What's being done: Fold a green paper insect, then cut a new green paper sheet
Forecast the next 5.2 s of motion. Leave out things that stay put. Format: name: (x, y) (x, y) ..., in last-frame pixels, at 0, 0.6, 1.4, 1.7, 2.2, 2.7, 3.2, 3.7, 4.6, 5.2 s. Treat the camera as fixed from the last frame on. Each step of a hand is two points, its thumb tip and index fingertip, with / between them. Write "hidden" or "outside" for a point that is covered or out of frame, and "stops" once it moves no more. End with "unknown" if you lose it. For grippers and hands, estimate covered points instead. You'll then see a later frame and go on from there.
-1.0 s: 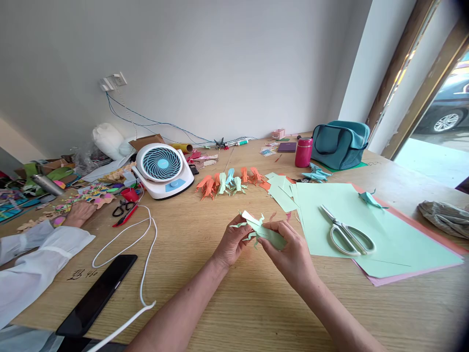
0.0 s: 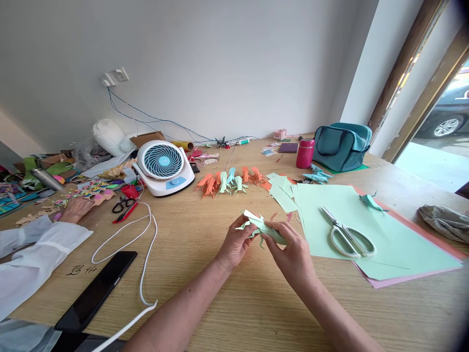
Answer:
green paper insect body: (268, 231) (271, 229) (266, 242) (266, 241) (266, 241) (265, 241) (267, 242) (258, 217) (244, 206) (243, 210)
small green paper insect piece with legs: (250, 226) (253, 224) hidden hidden hidden hidden (250, 240) (243, 227) (243, 218) (243, 219)
left hand: (257, 225)/(256, 219) (256, 227)/(260, 214) (247, 242)/(261, 237) (249, 238)/(262, 223) (248, 245)/(264, 220) (250, 248)/(259, 215) (253, 246)/(257, 240) (244, 232)/(245, 226) (233, 220)/(233, 223) (250, 220)/(239, 215)
right hand: (267, 233)/(263, 226) (268, 233)/(267, 227) (264, 246)/(260, 240) (262, 244)/(259, 238) (263, 244)/(258, 238) (262, 246)/(258, 239) (263, 246)/(261, 242) (284, 224)/(283, 214) (277, 227)/(273, 225) (258, 210)/(242, 203)

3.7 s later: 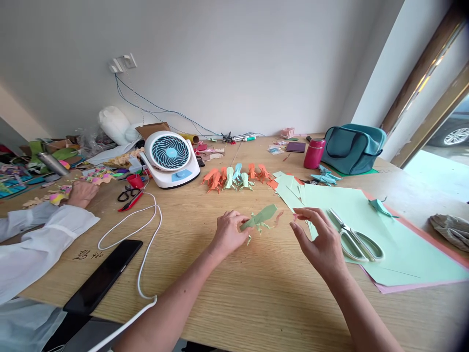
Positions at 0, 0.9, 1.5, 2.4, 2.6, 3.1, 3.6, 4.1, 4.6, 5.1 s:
green paper insect body: (265, 214) (251, 202) (250, 206) (262, 214) (269, 215) (290, 209) (292, 202) (290, 203) (288, 214) (283, 229)
small green paper insect piece with legs: (249, 224) (249, 214) (249, 216) (250, 217) (253, 217) (258, 214) (264, 229) (262, 228) (260, 226) (262, 223)
left hand: (251, 228)/(252, 223) (239, 216)/(238, 219) (256, 216)/(245, 212) (251, 221)/(254, 214) (253, 221)/(257, 212) (255, 215)/(260, 208) (265, 226)/(272, 224) (269, 227)/(272, 228) (258, 226)/(269, 220) (251, 224)/(266, 211)
right hand: (295, 223)/(294, 213) (286, 226)/(282, 223) (265, 208)/(249, 199) (261, 220)/(256, 212) (269, 218)/(263, 213) (285, 213)/(280, 204) (293, 207)/(287, 201) (290, 209)/(285, 203) (284, 219)/(279, 209) (278, 233)/(274, 223)

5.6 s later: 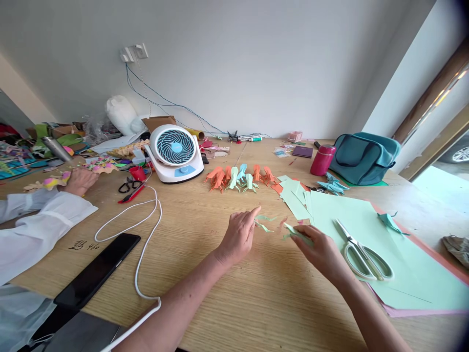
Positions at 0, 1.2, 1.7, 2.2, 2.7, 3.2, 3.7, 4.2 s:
green paper insect body: (297, 235) (275, 251) (282, 237) (287, 232) (284, 236) (280, 256) (275, 258) (274, 259)
small green paper insect piece with legs: (262, 224) (272, 236) (266, 237) (270, 236) (269, 237) (256, 250) stops
left hand: (253, 224)/(263, 209) (281, 257)/(276, 219) (271, 245)/(277, 227) (272, 250)/(280, 234) (270, 249)/(284, 227) (258, 266)/(265, 238) (251, 253)/(261, 246) (255, 256)/(259, 248)
right hand: (291, 233)/(290, 232) (279, 258)/(268, 254) (287, 243)/(280, 240) (288, 237)/(278, 236) (284, 242)/(276, 239) (280, 260)/(273, 253) (275, 262)/(268, 255) (273, 262)/(268, 257)

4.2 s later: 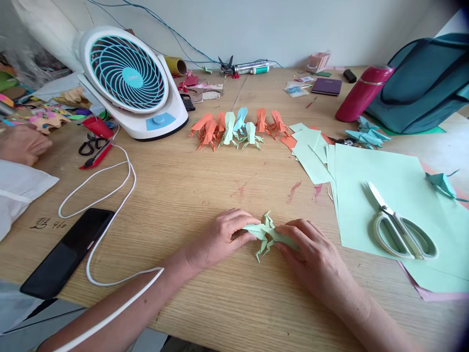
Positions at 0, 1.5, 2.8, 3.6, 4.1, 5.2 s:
left hand: (258, 236)/(263, 225) (258, 235)/(263, 223) (260, 237)/(265, 225) (259, 241)/(267, 227) (258, 241)/(270, 233) (260, 241)/(266, 227)

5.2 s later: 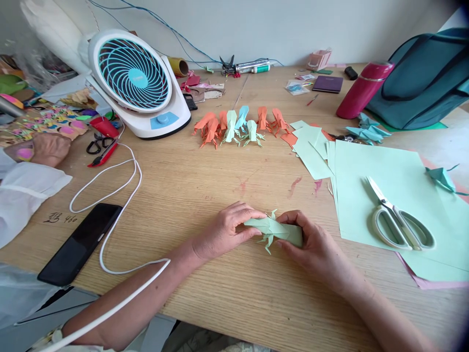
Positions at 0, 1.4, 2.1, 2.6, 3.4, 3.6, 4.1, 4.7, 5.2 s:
right hand: (280, 241)/(278, 227) (279, 236)/(276, 226) (278, 231)/(274, 226) (278, 233)/(275, 227) (288, 228)/(277, 225) (286, 229)/(277, 224) (281, 237)/(280, 230) stops

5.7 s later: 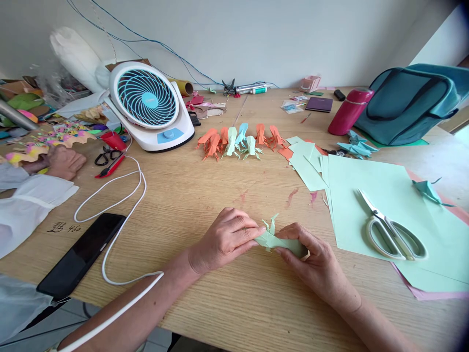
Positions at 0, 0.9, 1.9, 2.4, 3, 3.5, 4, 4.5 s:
left hand: (257, 242)/(268, 231) (259, 241)/(265, 229) (263, 246)/(266, 235) (263, 246)/(267, 237) (266, 251)/(274, 238) (266, 250)/(276, 239) (266, 249)/(273, 237) (265, 247)/(270, 236)

